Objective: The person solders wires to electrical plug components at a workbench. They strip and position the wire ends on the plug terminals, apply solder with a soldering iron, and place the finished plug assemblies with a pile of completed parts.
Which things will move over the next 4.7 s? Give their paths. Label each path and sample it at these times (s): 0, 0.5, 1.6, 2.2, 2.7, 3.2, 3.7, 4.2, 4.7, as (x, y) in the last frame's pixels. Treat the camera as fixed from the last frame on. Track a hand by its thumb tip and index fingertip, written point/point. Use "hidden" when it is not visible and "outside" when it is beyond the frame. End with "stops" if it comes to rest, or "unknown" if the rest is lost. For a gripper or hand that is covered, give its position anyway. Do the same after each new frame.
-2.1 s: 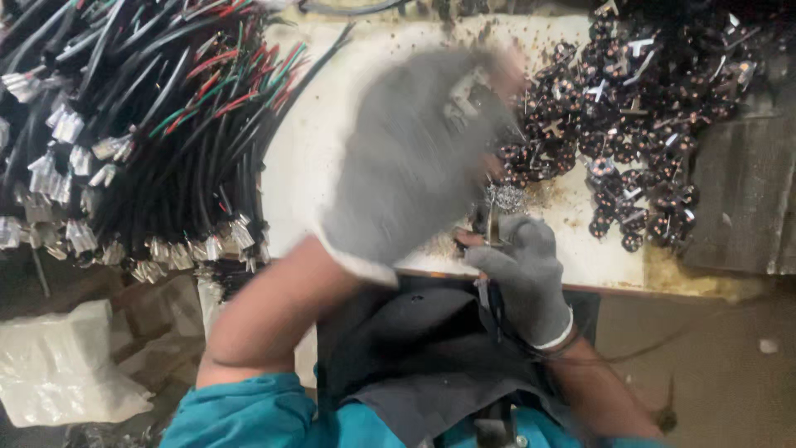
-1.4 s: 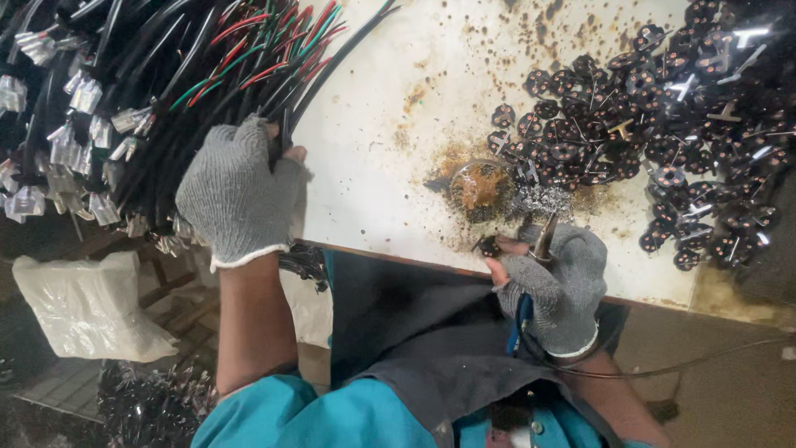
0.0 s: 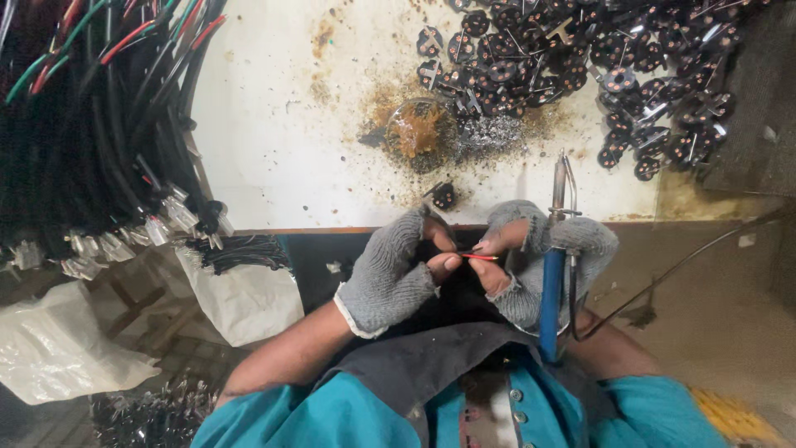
blue-handled soldering iron: (556, 255) (550, 275) (537, 254) (532, 209) (501, 229) (502, 228) (504, 267) (497, 276) (494, 276)
black cable with red and green wires: (429, 258) (423, 262) (413, 256) (350, 181) (355, 186) (388, 235) (405, 230) (409, 232) (414, 230)
left hand: (457, 261)/(445, 250) (457, 269)/(452, 262) (445, 266)/(440, 253) (388, 166)/(370, 170) (398, 176)/(378, 173) (416, 235)/(412, 224) (423, 234)/(421, 217) (426, 233)/(416, 219) (430, 230)/(419, 217)
right hand: (479, 259)/(492, 246) (472, 275)/(473, 266) (466, 256)/(476, 250) (472, 185)/(491, 186) (459, 214)/(477, 223) (446, 241)/(472, 215) (467, 273)/(474, 240) (470, 271)/(491, 275) (482, 280)/(480, 272)

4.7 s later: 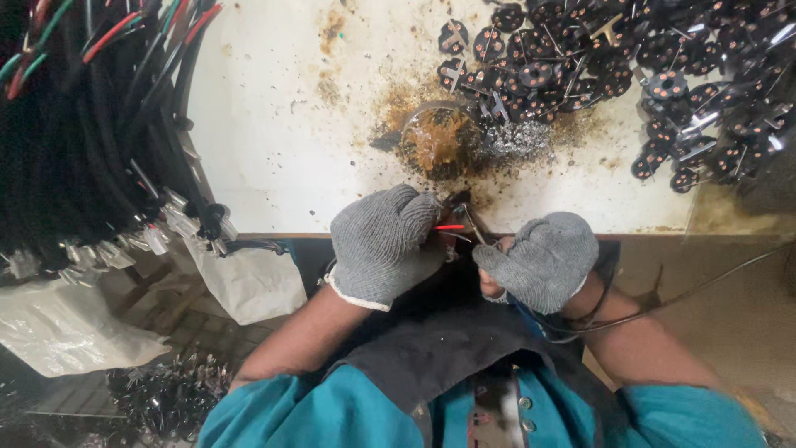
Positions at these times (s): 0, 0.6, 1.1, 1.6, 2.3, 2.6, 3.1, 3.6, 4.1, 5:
blue-handled soldering iron: (506, 274) (517, 275) (506, 272) (526, 260) (529, 212) (522, 210) (522, 211) (554, 230) (548, 242) (558, 222)
black cable with red and green wires: (425, 229) (422, 224) (424, 225) (425, 221) (426, 215) (425, 214) (429, 213) (425, 245) (423, 263) (360, 154)
round black plug terminal disc: (456, 203) (457, 201) (456, 202) (457, 200) (456, 198) (453, 197) (456, 186) (456, 200) (426, 226) (371, 90)
left hand: (443, 231)/(432, 219) (441, 229)/(434, 215) (439, 229)/(430, 217) (443, 230)/(436, 210) (441, 215)/(435, 206) (441, 216)/(432, 208) (454, 211)/(434, 205) (460, 257)/(457, 243) (442, 271)/(435, 263) (403, 148)/(381, 154)
right hand: (493, 277)/(492, 269) (495, 273)/(495, 249) (489, 279)/(484, 263) (495, 251)/(510, 247) (480, 215)/(474, 197) (474, 204)/(469, 190) (444, 211)/(461, 202) (477, 244)/(478, 236) (473, 246)/(478, 242) (491, 201)/(498, 198)

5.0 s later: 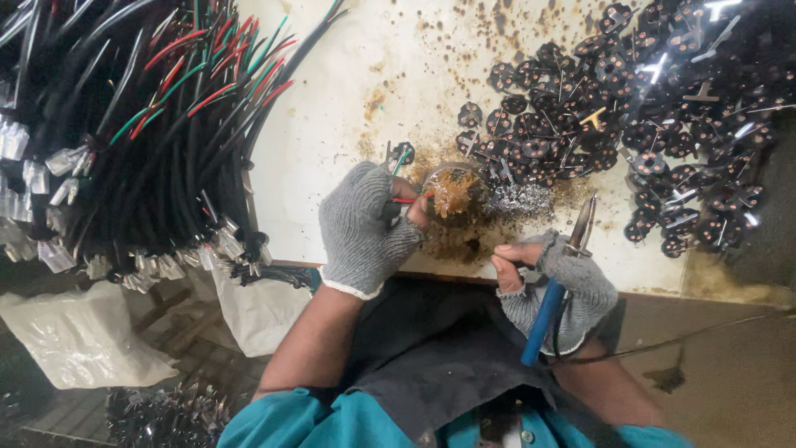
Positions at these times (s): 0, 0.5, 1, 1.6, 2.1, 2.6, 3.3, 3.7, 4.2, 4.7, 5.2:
blue-handled soldering iron: (560, 276) (555, 296) (506, 296) (513, 287) (511, 284) (509, 284) (518, 314) (506, 324) (502, 325) (514, 324) (505, 320)
black cable with red and green wires: (388, 203) (423, 294) (434, 304) (437, 269) (442, 265) (442, 263) (441, 259) (441, 260) (445, 262) stops
round black plug terminal disc: (403, 153) (470, 266) (464, 290) (460, 256) (460, 254) (459, 254) (463, 252) stops
left hand: (426, 201)/(406, 205) (453, 319)/(441, 313) (443, 332)/(434, 311) (442, 279)/(438, 262) (441, 280)/(437, 258) (442, 269)/(438, 256) (452, 259)/(438, 253) (452, 263)/(440, 257) stops
right hand: (500, 252)/(505, 250) (482, 288)/(493, 255) (477, 280)/(467, 276) (471, 269)/(486, 274) (480, 264)/(476, 252) (480, 266)/(475, 256) (479, 328)/(492, 278) (488, 319)/(491, 310) (480, 308)/(495, 329) (493, 313)/(504, 316) (490, 319)/(494, 314)

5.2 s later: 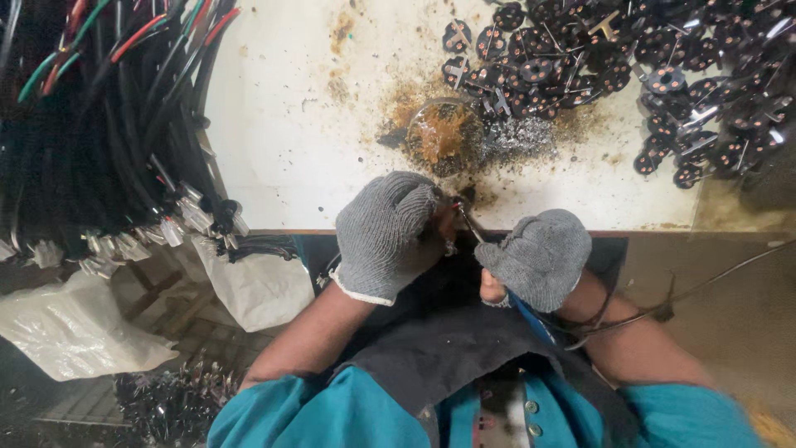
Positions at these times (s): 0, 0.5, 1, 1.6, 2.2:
blue-handled soldering iron: (501, 271) (502, 268) (520, 242) (537, 204) (504, 228)
black cable with red and green wires: (438, 214) (437, 212) (427, 207) (425, 200) (433, 205)
left hand: (448, 215)/(435, 207) (449, 211)/(432, 207) (446, 204)/(436, 200) (445, 199)/(432, 194) (447, 196)/(441, 190)
right hand: (486, 271)/(490, 266) (491, 266)/(487, 251) (487, 237)/(501, 222) (501, 194)/(513, 185) (471, 201)/(468, 192)

